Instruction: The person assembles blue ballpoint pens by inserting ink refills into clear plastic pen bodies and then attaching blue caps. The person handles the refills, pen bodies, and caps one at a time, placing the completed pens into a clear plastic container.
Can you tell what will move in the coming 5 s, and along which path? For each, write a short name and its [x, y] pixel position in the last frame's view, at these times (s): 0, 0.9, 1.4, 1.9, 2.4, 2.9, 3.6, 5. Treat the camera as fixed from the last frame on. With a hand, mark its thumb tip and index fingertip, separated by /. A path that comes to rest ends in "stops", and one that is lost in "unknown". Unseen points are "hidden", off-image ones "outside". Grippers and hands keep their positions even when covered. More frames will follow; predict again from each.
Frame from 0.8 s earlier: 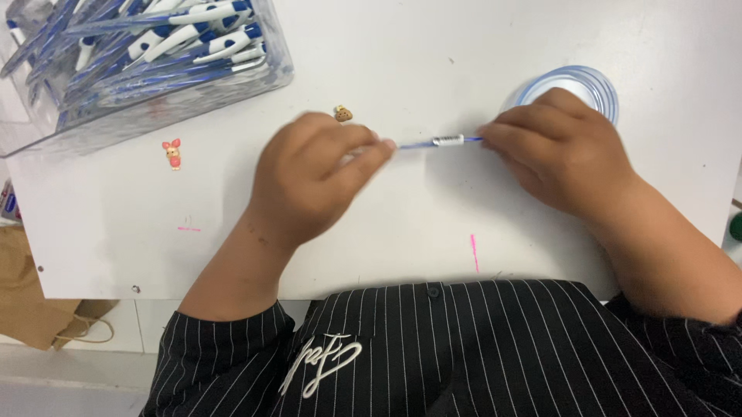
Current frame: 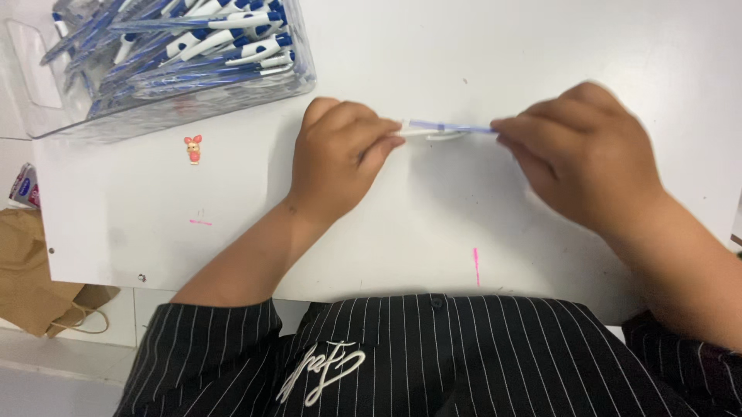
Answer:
clear pen barrel with white clip: [406, 132] [424, 78] stops
thin blue ink refill: [454, 127] [438, 138] stops
clear pen barrel with white clip: [209, 22] [209, 22] [204, 11] [447, 155] [431, 160] [395, 125] [386, 144] [393, 136]
dark blue pen plunger: [275, 16] [275, 16] [274, 3] [521, 156] [500, 162] [484, 137] [510, 145] [512, 121]
round clear blue plastic container: hidden [547, 142] [613, 95] stops
left hand: [397, 135]/[398, 130] [186, 25]/[167, 1] [167, 32]/[170, 19] [414, 157]/[430, 141] [403, 155]/[430, 147] [371, 128]/[392, 118] [373, 141]/[387, 140] [374, 129]/[393, 124]
right hand: [505, 134]/[498, 126] [543, 154]/[569, 83] [617, 115]/[651, 52] [523, 152]/[525, 145] [520, 156]/[511, 164] [529, 141]/[527, 137] [548, 127]/[536, 125] [522, 148]/[501, 153]

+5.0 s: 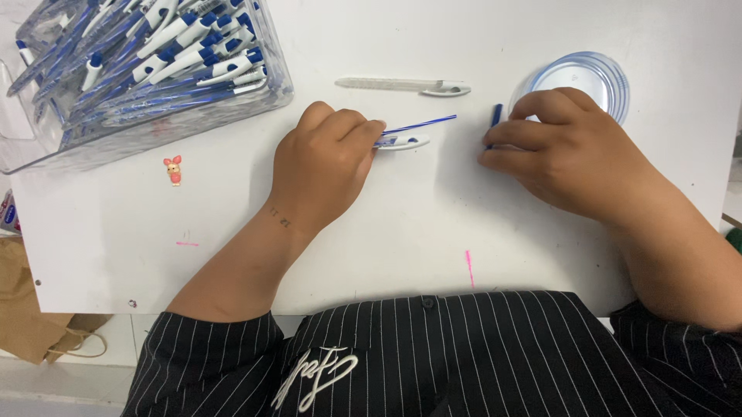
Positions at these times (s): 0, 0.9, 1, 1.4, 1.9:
clear pen barrel with white clip: [378, 144] [418, 180] [407, 169] [364, 125] [388, 158]
thin blue ink refill: hidden hidden [449, 174] [456, 133] [427, 147]
left hand: [358, 137]/[376, 132] [398, 153]/[416, 161] [390, 143]/[406, 146] [337, 105]/[363, 104] [432, 143]/[424, 158]
right hand: [507, 147]/[487, 154] [450, 195]/[452, 179] [464, 181]/[462, 167] [512, 143]/[505, 130] [443, 167]/[451, 150]

